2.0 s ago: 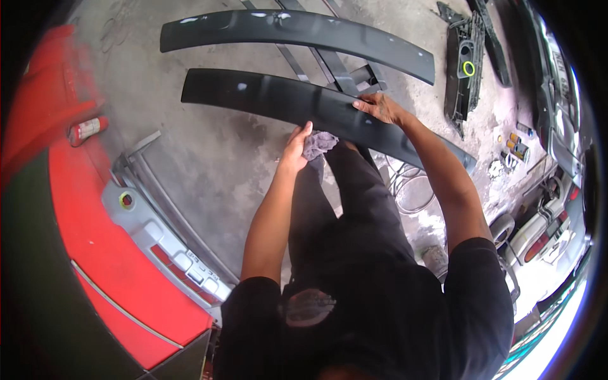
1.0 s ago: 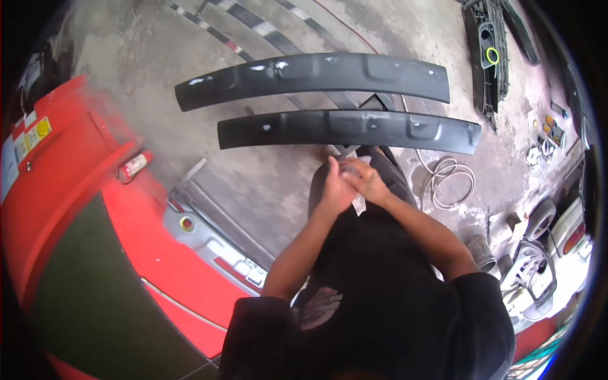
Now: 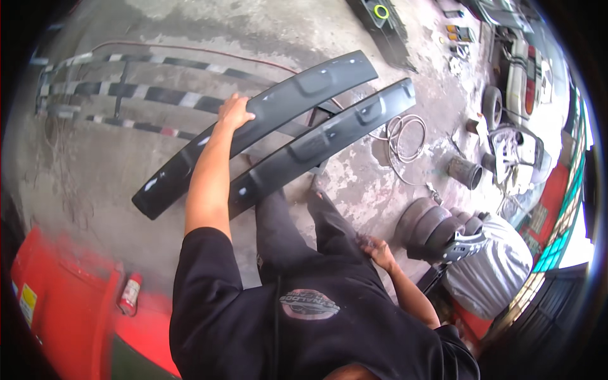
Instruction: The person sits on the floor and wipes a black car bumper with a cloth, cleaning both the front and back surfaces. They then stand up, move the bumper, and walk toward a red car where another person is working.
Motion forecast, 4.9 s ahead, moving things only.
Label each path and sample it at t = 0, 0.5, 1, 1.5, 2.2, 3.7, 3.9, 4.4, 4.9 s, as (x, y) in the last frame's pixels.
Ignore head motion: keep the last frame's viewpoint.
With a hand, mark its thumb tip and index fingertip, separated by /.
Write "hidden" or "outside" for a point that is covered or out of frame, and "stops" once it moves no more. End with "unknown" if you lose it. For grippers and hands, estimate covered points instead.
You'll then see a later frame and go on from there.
curved black bumper panel with several white patches: (255, 118) (263, 115) (318, 152) (397, 223) (411, 229) (427, 375) (434, 370) (417, 377) (431, 366)
purple-grey cloth: (366, 243) (354, 234) (372, 231) (427, 278) (457, 224) (461, 269) (469, 335) (443, 280) (426, 328)
left hand: (253, 117)/(247, 100) (247, 129)/(242, 111) (273, 192)/(284, 177) (369, 243)/(385, 235) (365, 267)/(392, 252) outside (452, 372)/(458, 362) outside/(433, 374) (437, 375)/(442, 369)
right hand: (363, 247)/(362, 238) (355, 244)/(355, 234) (376, 237)/(369, 226) (418, 292)/(429, 288) (453, 240)/(459, 234) (455, 276)/(467, 262) (446, 327)/(469, 336) (442, 280)/(449, 275) (430, 315)/(435, 320)

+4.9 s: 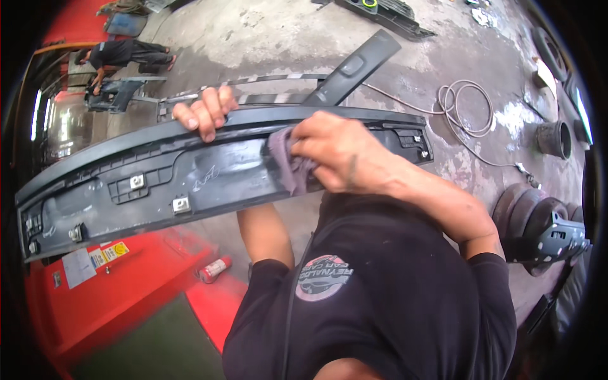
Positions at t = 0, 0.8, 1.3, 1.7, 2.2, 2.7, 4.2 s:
curved black bumper panel with several white patches: (219, 161) (245, 158) (242, 163) (246, 165) (245, 167) (251, 166) (275, 114)
purple-grey cloth: (288, 160) (411, 137) (415, 141) (401, 162) (425, 199) (415, 174) (372, 134)
left hand: (185, 130)/(193, 128) (180, 127)/(186, 132) (179, 126)/(185, 133) (184, 124)/(191, 131) (182, 125)/(190, 132) (189, 122)/(198, 129) (239, 79)/(255, 85)
right hand: (320, 161)/(296, 144) (414, 150)/(408, 135) (421, 153)/(416, 142) (406, 176)/(402, 165) (431, 196)/(426, 192) (414, 178)/(411, 173) (361, 168)/(359, 149)

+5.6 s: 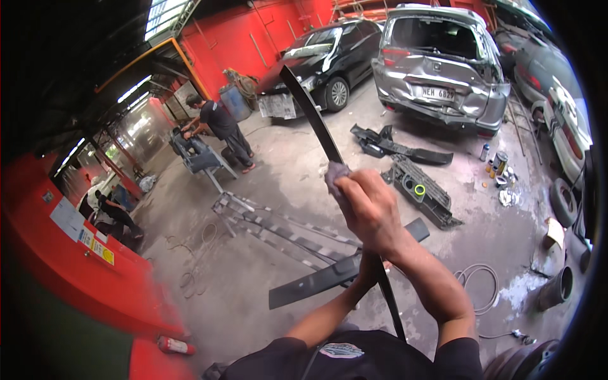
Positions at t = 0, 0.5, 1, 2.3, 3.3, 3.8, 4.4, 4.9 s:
curved black bumper panel with several white patches: (374, 258) (353, 248) (348, 276) (323, 275) (340, 277) (338, 274) (304, 279) (299, 248)
purple-grey cloth: (336, 177) (375, 64) (417, 245) (425, 374) (458, 346) (477, 345) (448, 357) (417, 350)
left hand: (378, 246)/(385, 252) (381, 263)/(391, 266) (355, 247)/(361, 250) (310, 236)/(317, 244) (294, 254)/(316, 254) (305, 263)/(325, 260) (272, 274)/(288, 269) (266, 253)/(282, 250)
right hand: (342, 192)/(341, 183) (376, 34)/(361, 34) (428, 236)/(423, 228) (430, 362)/(425, 367) (465, 335)/(462, 335) (488, 336)/(484, 336) (459, 346)/(454, 348) (426, 338)/(423, 344)

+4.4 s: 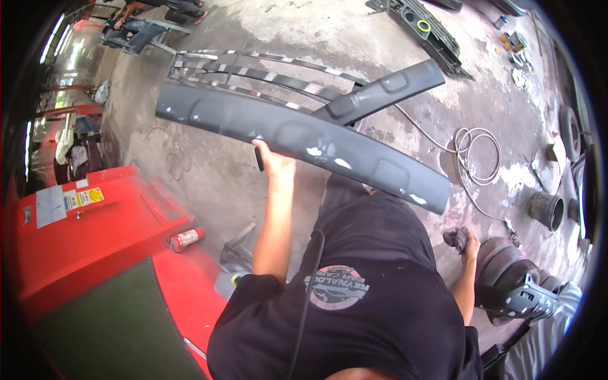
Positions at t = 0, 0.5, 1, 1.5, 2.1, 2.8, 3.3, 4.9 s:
curved black bumper panel with several white patches: (295, 136) (274, 86) (287, 81) (293, 81) stops
curved black bumper panel with small white spots: (350, 107) (350, 107) (350, 107) (350, 107) (347, 115) (337, 111) (327, 109) (279, 118)
purple-grey cloth: (456, 238) (436, 235) (430, 257) (417, 234) (400, 237) (390, 220) (389, 212) (324, 141)
left hand: (251, 140)/(271, 126) (239, 108)/(258, 98) (263, 102)/(277, 94) (278, 103)/(288, 111) (343, 115)/(340, 119) (332, 108)/(330, 111) (317, 106)/(314, 108) (309, 136)/(316, 131)
right hand: (468, 230)/(463, 229) (441, 216)/(438, 222) (428, 222)/(426, 231) (412, 195)/(410, 205) (395, 196)/(391, 205) (379, 180)/(381, 191) (378, 170)/(379, 181) (340, 160)/(353, 138)

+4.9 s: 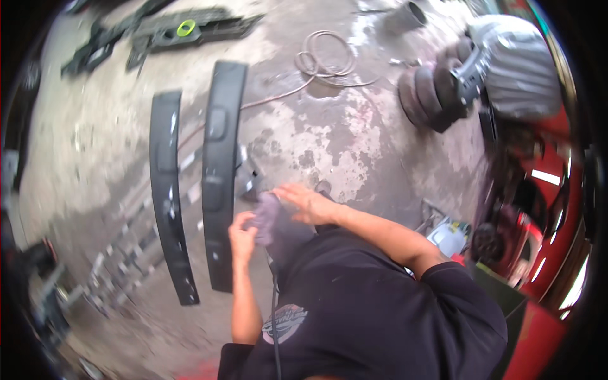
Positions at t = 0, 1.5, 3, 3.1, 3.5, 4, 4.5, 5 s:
purple-grey cloth: (266, 218) (433, 77) (444, 6) (442, 6) (432, 20) hidden hidden hidden
left hand: (254, 231)/(251, 221) (430, 73)/(430, 69) (441, 4)/(440, 3) (439, 3)/(437, 0) (412, 24)/(408, 25) (449, 104)/(445, 105) (466, 142)/(462, 143) (477, 166)/(474, 167)
right hand: (298, 215)/(282, 192) (436, 87)/(440, 75) (426, 92)/(424, 96) (426, 89)/(424, 93) (432, 84)/(430, 90) (445, 151)/(445, 153) (455, 172)/(453, 172) (445, 198)/(441, 199)

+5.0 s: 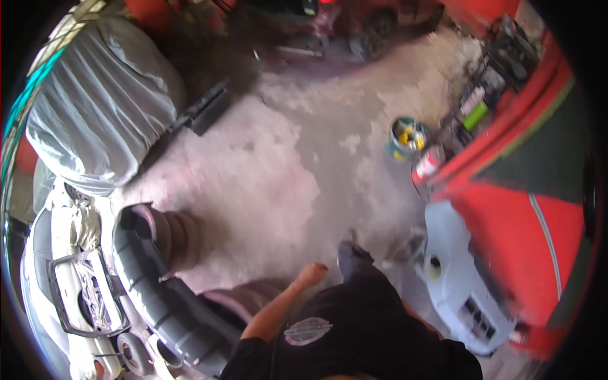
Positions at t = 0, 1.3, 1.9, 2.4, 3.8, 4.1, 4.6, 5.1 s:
left hand: (324, 272)/(326, 269) (247, 115)/(249, 118) (244, 83)/(244, 86) (221, 67)/(222, 69) (203, 39)/(203, 39) (211, 27)/(211, 28) (210, 39)/(210, 41) (220, 29)/(220, 31)
right hand: (391, 304)/(392, 298) (330, 110)/(329, 112) (292, 43)/(289, 43) (272, 46)/(274, 49) outside outside outside outside

